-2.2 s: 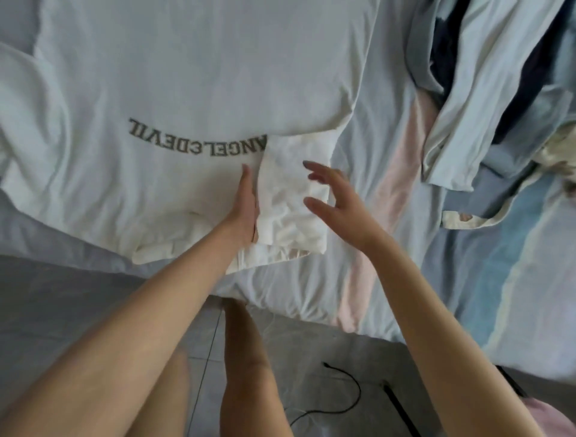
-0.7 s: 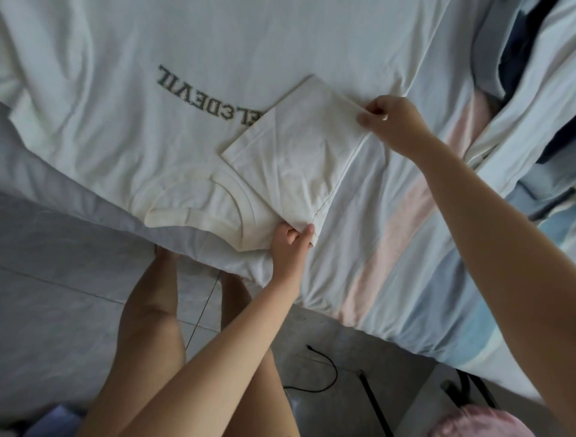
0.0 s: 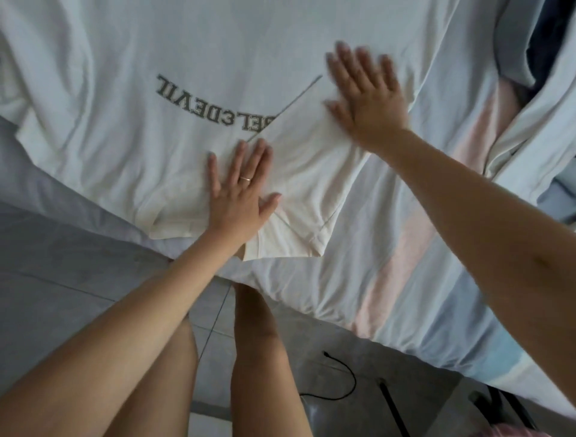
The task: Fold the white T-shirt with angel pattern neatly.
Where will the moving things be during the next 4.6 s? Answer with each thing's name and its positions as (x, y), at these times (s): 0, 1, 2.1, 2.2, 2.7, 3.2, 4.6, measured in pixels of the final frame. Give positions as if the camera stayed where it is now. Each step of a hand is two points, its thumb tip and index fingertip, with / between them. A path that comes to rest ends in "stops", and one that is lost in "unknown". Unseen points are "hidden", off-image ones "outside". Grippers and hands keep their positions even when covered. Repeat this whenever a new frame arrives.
white T-shirt with angel print: (243, 63) (250, 23) outside outside (246, 22) (241, 20) (243, 39)
left hand: (278, 194)/(266, 149) (210, 134)/(229, 87) outside (3, 32)/(20, 45) (128, 32)/(134, 13) (112, 117)/(118, 69) (88, 196)/(115, 159)
right hand: (332, 98)/(339, 55) (276, 221)/(323, 220) (119, 70)/(97, 57) (176, 103)/(147, 80) (177, 138)/(179, 135) (166, 135)/(168, 88) (155, 223)/(169, 174)

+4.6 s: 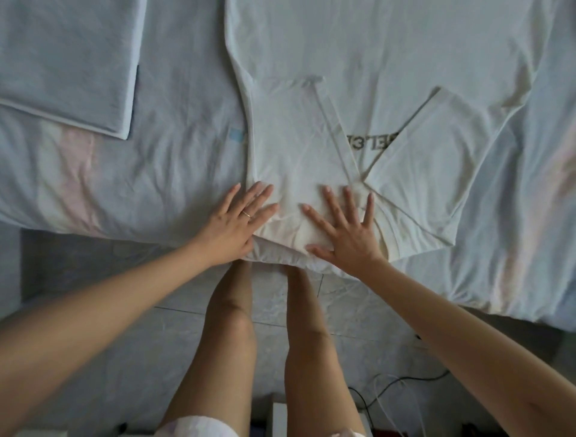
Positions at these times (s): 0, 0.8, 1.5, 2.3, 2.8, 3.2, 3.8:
white T-shirt with angel print: (378, 77) (379, 94) (351, 180) (353, 121) (357, 117) (358, 113) (360, 109)
left hand: (250, 232)/(275, 198) (253, 210)/(287, 199) (224, 279)/(237, 287) outside (256, 1)/(251, 0) (248, 31)/(246, 31) (221, 151)/(214, 166)
right hand: (310, 244)/(312, 201) (450, 234)/(424, 207) (424, 302)/(402, 316) (479, 69)/(481, 73) (499, 52)/(492, 64) (504, 61)/(495, 79) (453, 210)/(448, 221)

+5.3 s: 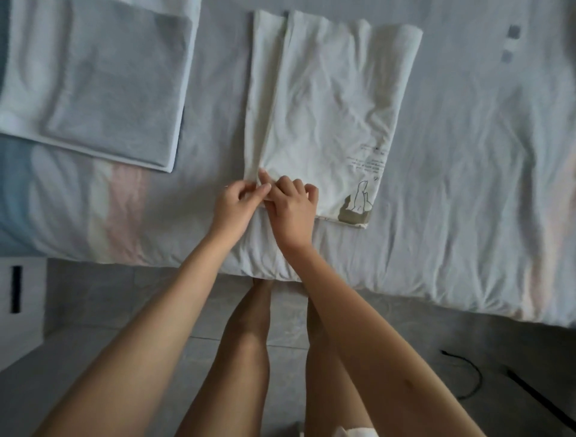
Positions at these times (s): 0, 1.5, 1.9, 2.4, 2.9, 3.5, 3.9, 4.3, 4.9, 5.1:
white T-shirt with angel print: (324, 122) (290, 87) (271, 144) (261, 158) (272, 141) (281, 148) (272, 145) (289, 136) (287, 141) (285, 144)
left hand: (266, 186)/(262, 194) (202, 170)/(205, 176) (201, 216)/(199, 219) (197, 214)/(197, 223) (244, 198)/(224, 170) (270, 119)/(266, 80) (272, 94)/(262, 46) (287, 148)/(287, 100) (224, 211)/(196, 185) (224, 208)/(214, 201)
right hand: (268, 193)/(266, 168) (338, 206)/(332, 187) (301, 179)/(310, 162) (222, 56)/(229, 51) (251, 149)/(228, 133) (311, 113)/(303, 82) (324, 86)/(322, 50) (299, 159)/(303, 122) (324, 205)/(342, 195) (303, 199)/(320, 184)

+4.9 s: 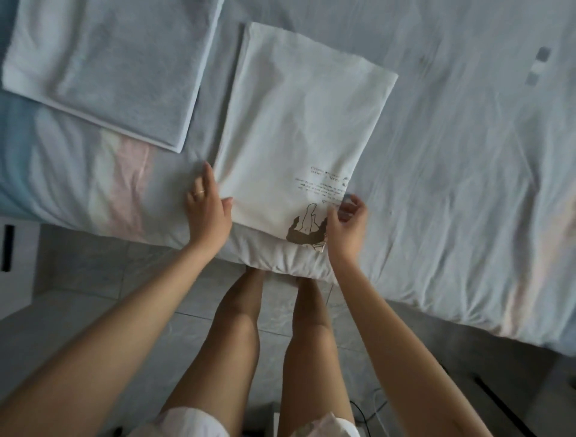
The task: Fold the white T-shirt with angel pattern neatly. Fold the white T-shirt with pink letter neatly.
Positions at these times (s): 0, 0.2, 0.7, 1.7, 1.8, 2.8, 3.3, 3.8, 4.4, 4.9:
white T-shirt with angel print: (301, 135) (300, 139) outside (115, 15) (115, 16) (103, 7) (113, 5) (109, 8) (102, 3) (108, 7)
left hand: (229, 198)/(203, 168) (230, 195)/(221, 187) outside (31, 81)/(29, 87) (39, 83)/(41, 98) (147, 86)/(72, 53) (186, 101)/(99, 43) (179, 95)/(90, 38) (188, 110)/(117, 71) (468, 199)/(444, 126)
right hand: (330, 205)/(349, 197) (310, 197)/(328, 183) outside (164, 90)/(163, 82) (167, 88)/(166, 83) (130, 1)/outside (101, 40)/(67, 7) outside (220, 80)/(208, 39) (543, 176)/(533, 144)

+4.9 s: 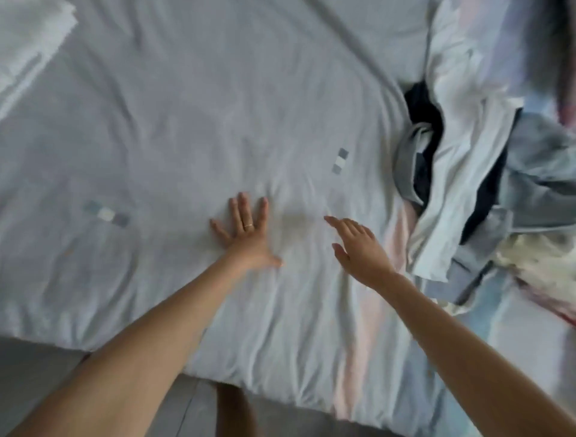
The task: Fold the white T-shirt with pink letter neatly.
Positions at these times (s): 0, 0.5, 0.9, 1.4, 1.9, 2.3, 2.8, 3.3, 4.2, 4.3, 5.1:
white T-shirt with pink letters: (464, 144) (485, 167) (532, 186) hidden hidden hidden hidden hidden hidden hidden hidden
left hand: (295, 266)/(270, 198) (362, 278)/(349, 199) (365, 271)/(353, 200) outside/(563, 221) unknown
right hand: (347, 249)/(340, 221) (428, 247)/(443, 243) (444, 269)/(470, 281) unknown

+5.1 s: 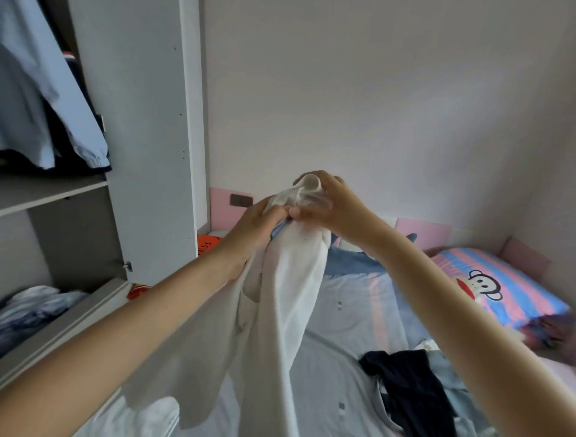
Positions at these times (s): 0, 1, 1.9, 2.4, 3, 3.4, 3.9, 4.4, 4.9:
white T-shirt with pink letters: (261, 320) (299, 334) (285, 346) (295, 322) (272, 328) (298, 319) (303, 338) (305, 337) (272, 401)
left hand: (293, 202)/(304, 196) (253, 227)/(265, 230) (232, 269)/(232, 257) (239, 270)/(247, 268) (230, 262)/(228, 251) (194, 247)/(197, 236) (216, 266)/(220, 268) (207, 248)/(208, 252) (240, 281)/(228, 287)
right hand: (287, 210)/(295, 184) (341, 193)/(342, 205) (311, 194)/(319, 214) (351, 187)/(352, 201) (346, 189)/(346, 198) (355, 185)/(354, 191) (356, 221)/(357, 230) (378, 239)/(386, 251) (343, 365)/(362, 370)

